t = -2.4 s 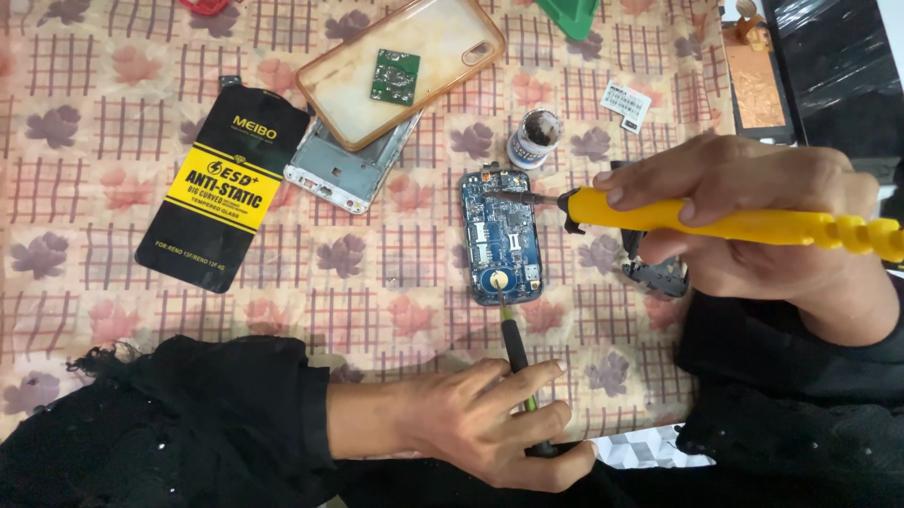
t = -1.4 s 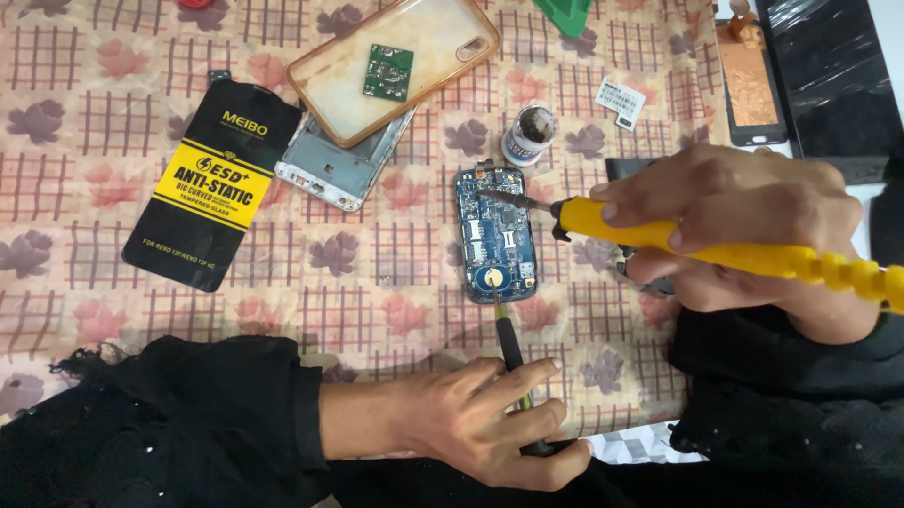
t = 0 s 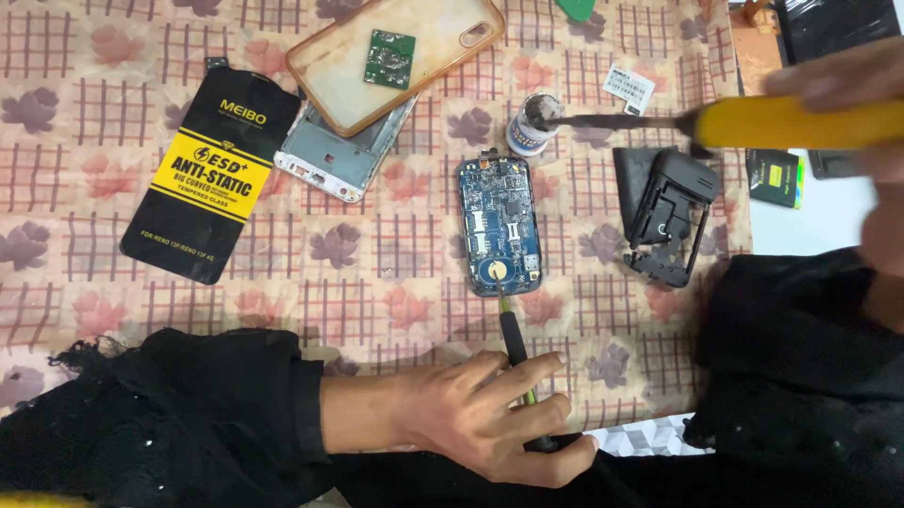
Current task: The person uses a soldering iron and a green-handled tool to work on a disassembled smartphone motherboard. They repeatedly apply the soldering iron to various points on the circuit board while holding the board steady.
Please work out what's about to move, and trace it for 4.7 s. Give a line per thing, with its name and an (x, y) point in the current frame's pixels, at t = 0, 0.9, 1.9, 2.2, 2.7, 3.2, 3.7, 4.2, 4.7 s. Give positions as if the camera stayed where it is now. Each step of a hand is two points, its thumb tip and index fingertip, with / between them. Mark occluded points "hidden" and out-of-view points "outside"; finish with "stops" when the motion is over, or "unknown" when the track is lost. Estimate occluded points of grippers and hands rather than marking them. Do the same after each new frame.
yellow soldering iron: (791, 123) (727, 212) (723, 207) (724, 207) (732, 214) (720, 224) (808, 140) (810, 113) (812, 88)
left hand: (560, 433)/(575, 435) (565, 436)/(578, 432) (564, 441)/(579, 431) (562, 440)/(575, 429) (567, 432)/(580, 427) (566, 438)/(579, 427) (568, 424)/(577, 425) (560, 413)/(581, 429) (564, 425)/(580, 433)
right hand: (788, 189)/(805, 129) (778, 255)/(786, 216) (725, 244)/(764, 186) (705, 241)/(748, 186) (733, 256)/(754, 206) (707, 273)/(720, 231) (764, 247)/(774, 199) (842, 204)/(854, 152) (845, 129)/(843, 88)

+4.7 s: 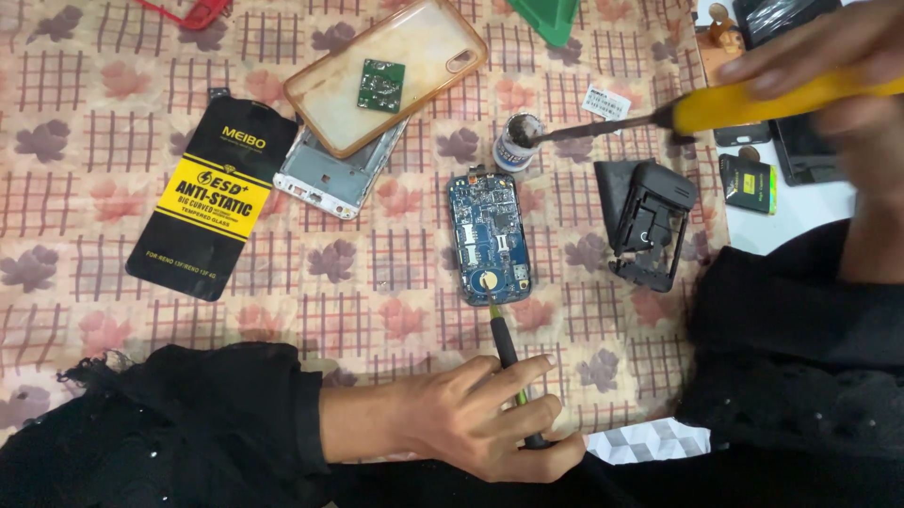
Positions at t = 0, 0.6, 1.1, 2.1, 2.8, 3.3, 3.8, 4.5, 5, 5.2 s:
yellow soldering iron: (763, 100) (743, 103) (696, 195) (676, 217) (674, 221) (674, 224) (674, 250) (682, 220) (668, 223) (665, 221)
right hand: (797, 136)/(787, 99) (790, 106)/(769, 65) (717, 236)/(700, 201) (685, 240)/(694, 209) (676, 241)/(685, 211) (680, 248)/(692, 219) (673, 302)/(662, 253) (692, 255)/(695, 222) (671, 260)/(675, 230) (671, 256)/(681, 225)

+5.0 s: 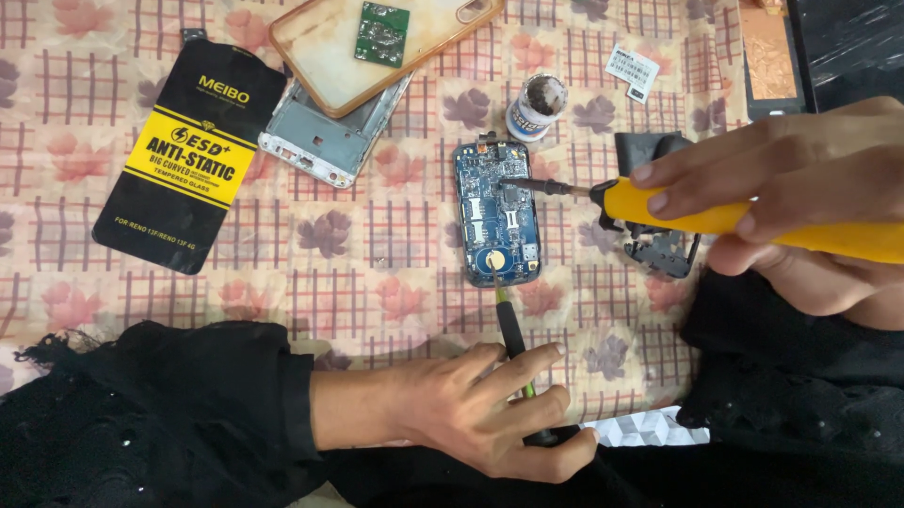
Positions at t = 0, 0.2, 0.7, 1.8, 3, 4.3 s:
right hand: (717, 258)/(727, 225) (717, 253)/(736, 220) (726, 248)/(740, 216) (743, 252)/(753, 221) (734, 258)/(749, 211) (732, 236)/(751, 196)

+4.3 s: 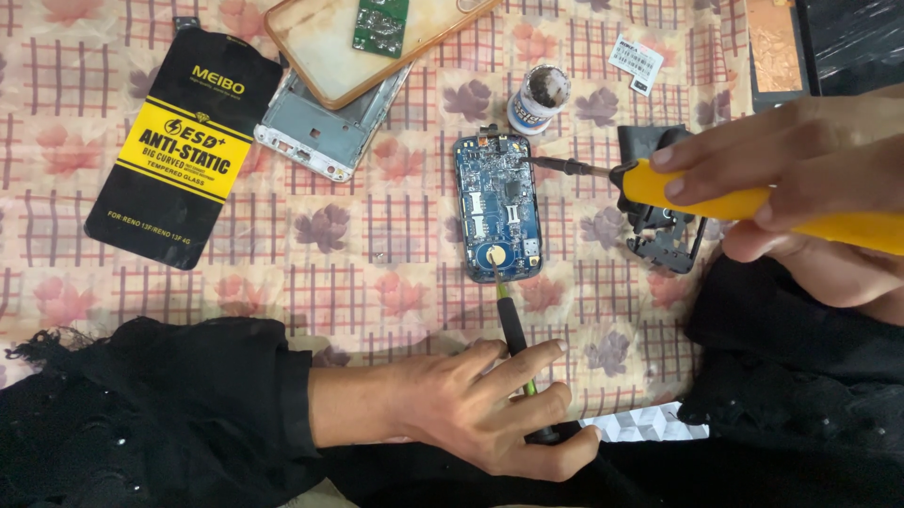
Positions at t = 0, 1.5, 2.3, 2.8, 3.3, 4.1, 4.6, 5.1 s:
yellow soldering iron: (737, 202) (735, 105) (741, 154) (711, 163) (814, 50) (812, 239) (803, 248) (806, 270)
left hand: (562, 436)/(580, 425) (570, 435)/(580, 423) (562, 410)/(579, 416) (563, 404)/(592, 415) (554, 399)/(587, 423) (565, 423)/(578, 425) (568, 424)/(582, 428) (555, 416)/(576, 420)
right hand: (740, 235)/(761, 194) (747, 129)/(765, 109) (799, 212)/(774, 183) (769, 229)/(741, 199) (870, 264)/(865, 217) (871, 289)/(851, 249) (846, 290)/(847, 247) (869, 315)/(863, 267)

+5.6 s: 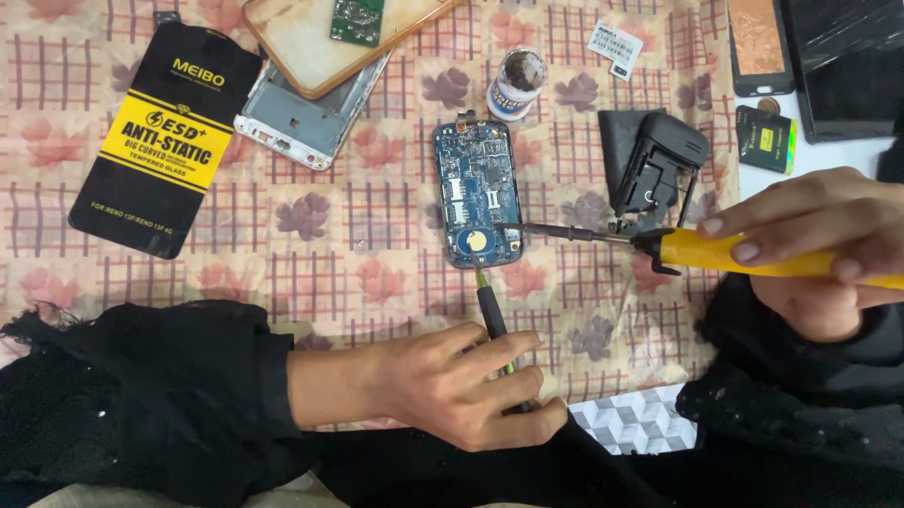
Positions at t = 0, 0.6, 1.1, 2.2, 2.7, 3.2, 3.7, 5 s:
yellow soldering iron: (763, 260) (757, 267) (759, 273) (760, 275) (783, 261) (767, 264) (769, 261) (767, 288)
right hand: (856, 278)/(825, 256) (787, 287)/(811, 260) (790, 313)/(811, 279) (802, 318)/(817, 282) (840, 308)/(808, 268) (841, 321)/(819, 266) (827, 293)/(808, 253) (721, 307)/(808, 301)

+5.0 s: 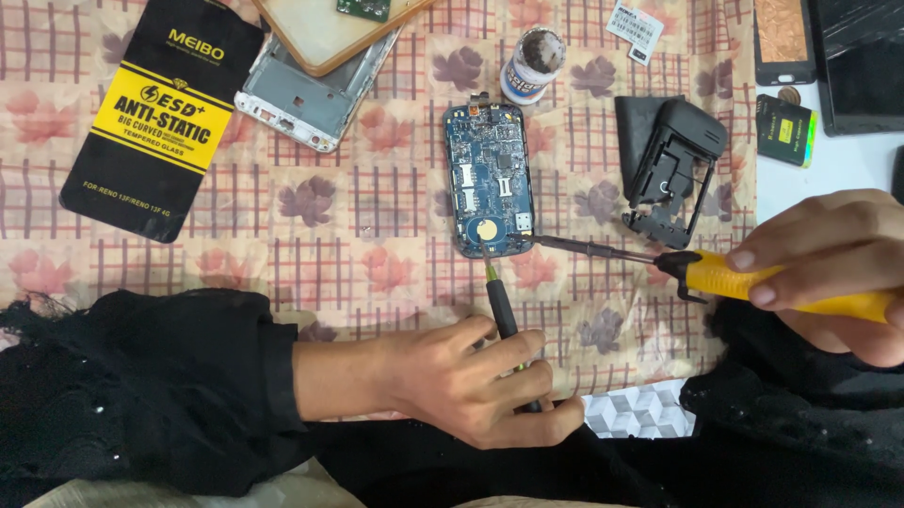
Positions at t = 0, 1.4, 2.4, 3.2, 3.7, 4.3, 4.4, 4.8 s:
right hand: (732, 306)/(831, 305) (730, 320)/(792, 326) (836, 331)/(826, 286) (789, 317)/(830, 291) (832, 328)/(834, 295) (845, 340)/(841, 293) (841, 335)/(836, 292) (848, 348)/(833, 290)

